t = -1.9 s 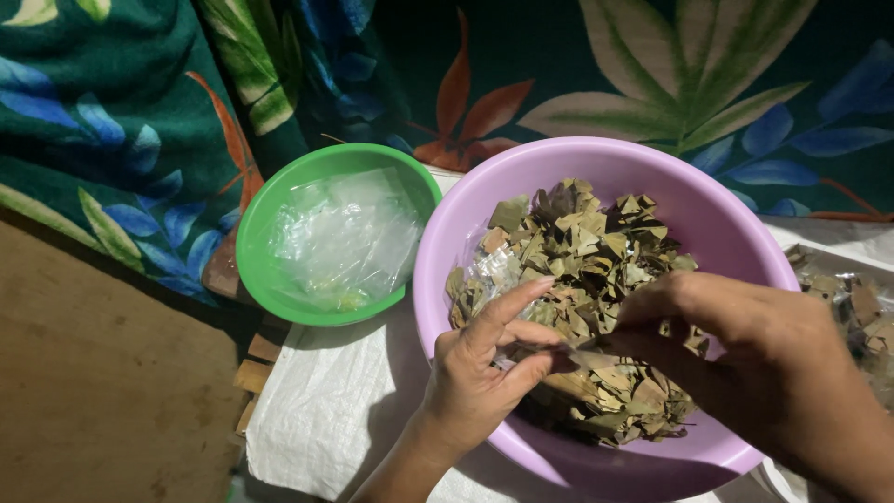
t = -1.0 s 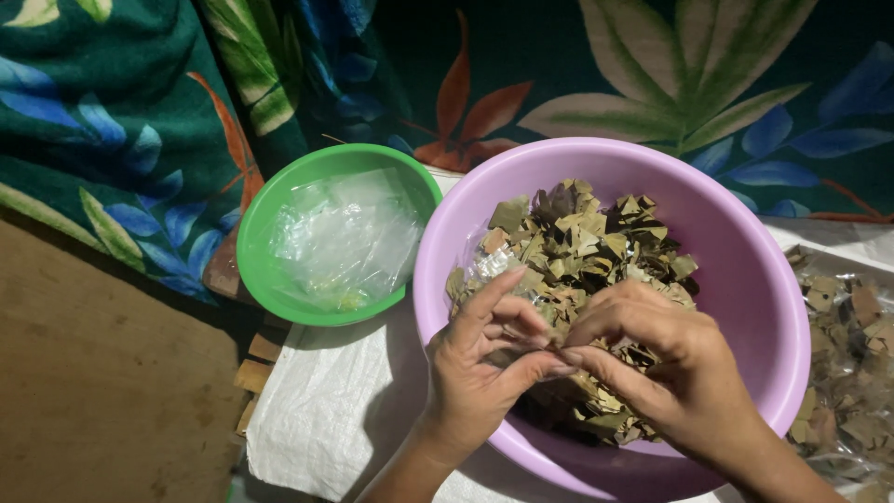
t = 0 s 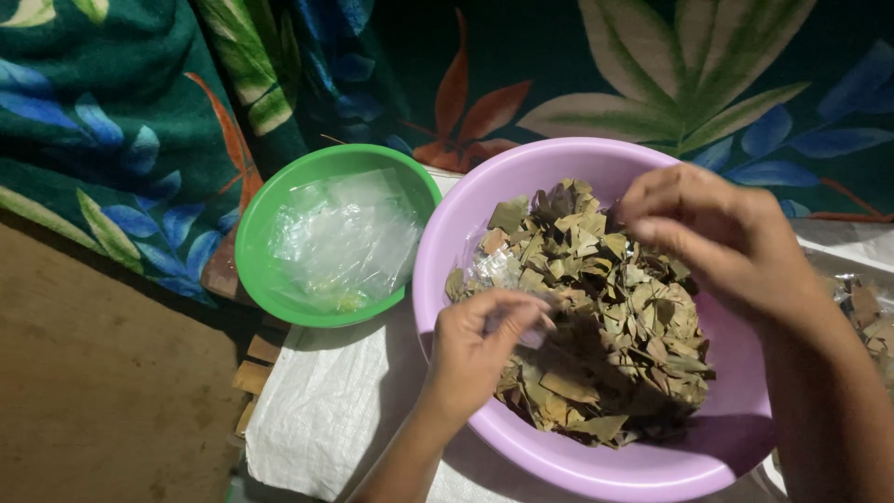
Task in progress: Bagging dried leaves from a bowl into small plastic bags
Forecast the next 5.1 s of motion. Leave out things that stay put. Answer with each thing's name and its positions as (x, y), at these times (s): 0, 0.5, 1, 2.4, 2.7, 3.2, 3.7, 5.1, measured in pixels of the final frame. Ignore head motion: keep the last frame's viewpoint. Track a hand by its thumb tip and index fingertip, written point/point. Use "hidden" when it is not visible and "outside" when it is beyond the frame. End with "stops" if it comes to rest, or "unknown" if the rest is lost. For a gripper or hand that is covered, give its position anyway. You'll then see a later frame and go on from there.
small clear plastic bag: (520, 327) (506, 312) (512, 307) (515, 311) (518, 304) (539, 324) (545, 342) (563, 343)
brown dried leaf piece: (522, 316) (501, 301) (514, 297) (522, 303) (530, 297) (550, 316) hidden hidden
olive-brown dried leaf piece: hidden hidden hidden hidden hidden hidden (598, 325) (577, 334)
left hand: (531, 312)/(545, 310) (503, 298)/(515, 301) (519, 313)/(521, 289) (528, 315)/(523, 308) (532, 313)/(537, 301) (551, 329)/(550, 326) (563, 350)/(565, 347) (563, 349)/(569, 343)
right hand: (638, 234)/(623, 216) (607, 280)/(583, 239) (590, 325)/(581, 321) (575, 371)/(566, 357) (552, 429)/(531, 423) (606, 363)/(610, 365) (632, 337)/(623, 287) (606, 308)/(609, 293)

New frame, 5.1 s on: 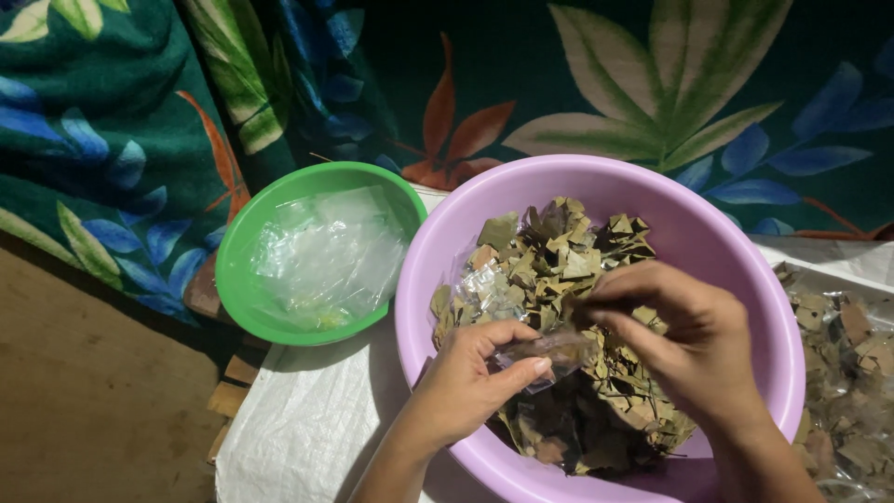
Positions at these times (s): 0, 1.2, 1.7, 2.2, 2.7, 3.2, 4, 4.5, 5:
small clear plastic bag: (548, 355) (541, 368) (540, 366) (543, 356) (549, 358) (553, 357) (542, 392) (552, 372) (888, 332)
olive-brown dried leaf piece: (562, 345) (553, 355) (545, 352) (554, 344) (557, 346) (557, 344) hidden hidden hidden
left hand: (547, 361)/(554, 355) (545, 356)/(548, 347) (554, 363)/(549, 340) (561, 353)/(563, 294) (571, 362)/(544, 273) (575, 364)/(534, 267) (567, 418)/(562, 392) (539, 379)/(539, 381) (595, 450)/(585, 411)
right hand: (588, 317)/(591, 302) (573, 356)/(560, 352) (551, 352)/(550, 348) (564, 338)/(568, 327) (577, 335)/(579, 315) (566, 333)/(562, 336) (530, 366)/(526, 350) (543, 380)/(538, 351) outside

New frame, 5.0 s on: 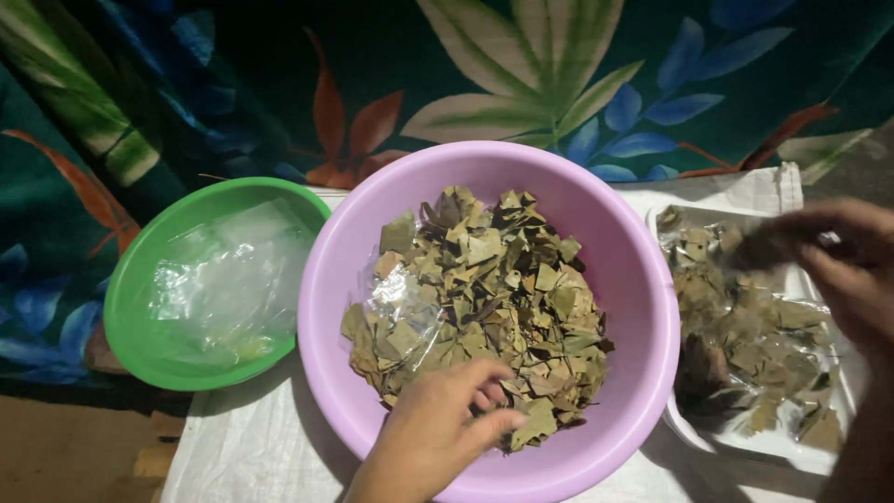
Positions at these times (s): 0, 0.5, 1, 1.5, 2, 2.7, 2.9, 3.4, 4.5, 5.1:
green dried leaf piece: hidden hidden hidden hidden (494, 316) (478, 295) (468, 302) hidden hidden hidden
left hand: (526, 419)/(515, 383) (549, 458)/(543, 438) (544, 461)/(544, 442) (427, 340)/(424, 314) (442, 337)/(439, 307) (457, 308)/(449, 303) (441, 296)/(449, 303) (433, 305)/(415, 256) (474, 325)/(471, 323) (472, 319)/(466, 318)
right hand: (773, 237)/(770, 225) (623, 319)/(603, 297) (511, 353)/(478, 351) (544, 305)/(525, 302) (512, 312)/(523, 319) (506, 291)/(499, 262) (492, 312)/(486, 319) (531, 360)/(518, 326) (505, 314)/(497, 314) (485, 320)/(484, 321)

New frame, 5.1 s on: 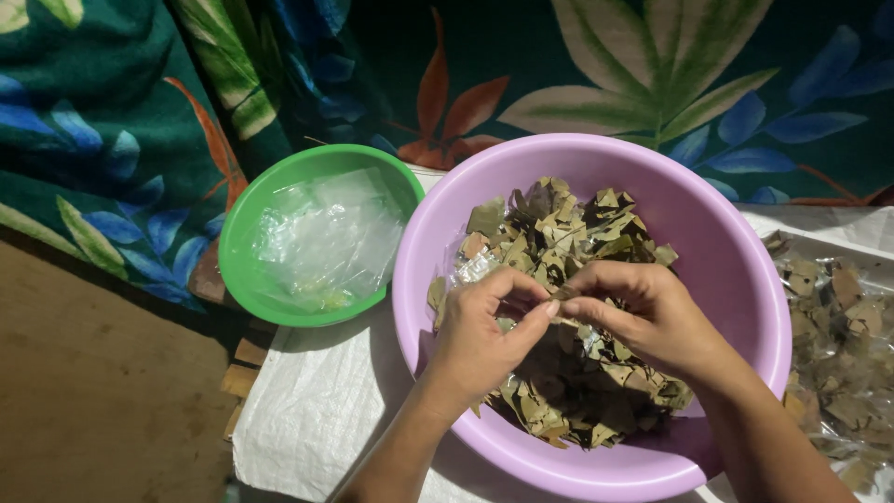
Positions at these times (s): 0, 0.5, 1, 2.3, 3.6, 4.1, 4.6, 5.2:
small clear plastic bag: hidden hidden hidden (596, 323) (572, 276) (568, 276) (563, 289) (548, 304)
green dried leaf piece: hidden hidden hidden hidden (647, 237) (635, 243) (598, 279) (574, 288)
left hand: (553, 305)/(547, 302) (520, 306)/(530, 296) (519, 309)/(524, 288) (572, 346)/(594, 299) (546, 285)/(542, 278) (540, 285)/(535, 288) (545, 293)/(540, 295) (565, 306)/(571, 293)
right hand: (564, 309)/(561, 310) (587, 272)/(583, 262) (538, 374)/(535, 370) (593, 274)/(591, 289) (656, 245)/(658, 230) (644, 256)/(644, 242) (613, 298)/(595, 279) (575, 309)/(581, 309)

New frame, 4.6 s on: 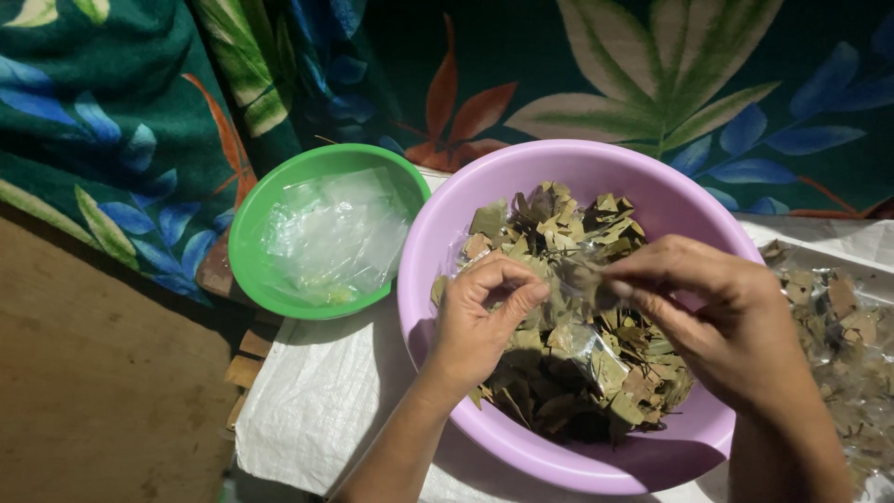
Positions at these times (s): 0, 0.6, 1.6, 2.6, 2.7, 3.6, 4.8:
small clear plastic bag: (564, 286) (549, 300) (550, 317) (561, 305) (559, 306) (568, 319) (583, 294)
green dried leaf piece: (598, 277) (574, 285) (572, 305) (645, 283) (636, 269) (586, 308) (597, 285)
left hand: (547, 289)/(542, 292) (566, 301)/(572, 289) (561, 322)/(570, 307) (550, 315)/(552, 305) (548, 310)/(553, 303) (566, 326)/(563, 317) (579, 312)/(571, 286)
right hand: (612, 295)/(595, 276) (575, 305)/(581, 305) (585, 308)/(573, 310) (649, 300)/(620, 274) (664, 291)/(616, 255) (594, 333)/(616, 327) (631, 281)/(616, 281)

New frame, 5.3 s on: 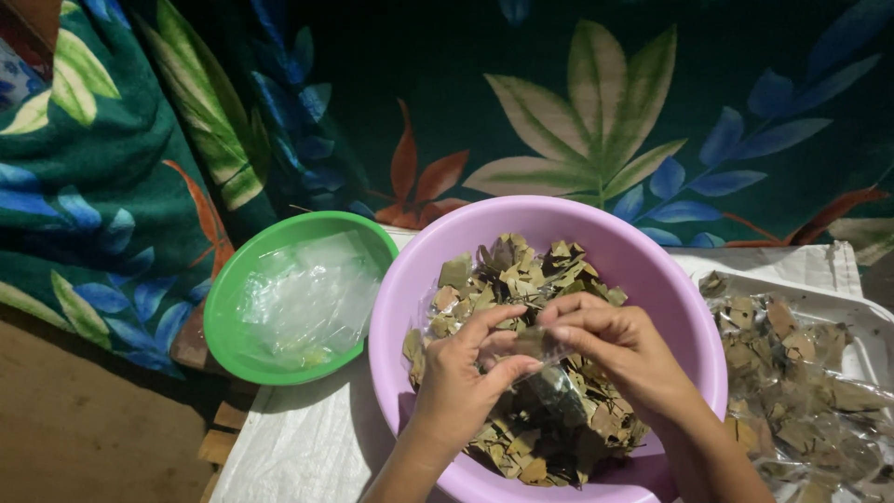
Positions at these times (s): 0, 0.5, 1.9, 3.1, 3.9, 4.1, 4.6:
small clear plastic bag: (528, 348) (522, 343) (486, 331) (523, 358) (499, 338) (501, 334) (502, 329)
green dried leaf piece: (534, 342) (521, 341) (488, 323) (507, 355) (488, 330) (492, 328) (492, 324)
left hand: (536, 366)/(524, 310) (533, 367)/(506, 279) (485, 345)/(495, 349) (525, 357)/(526, 351) (499, 358)/(509, 343) (502, 353)/(513, 336) (500, 353)/(517, 337)
right hand: (554, 334)/(543, 342) (552, 341)/(534, 353) (604, 324)/(591, 320) (554, 355)/(553, 348) (595, 319)/(594, 322) (596, 328)/(592, 329) (591, 358)/(570, 333)

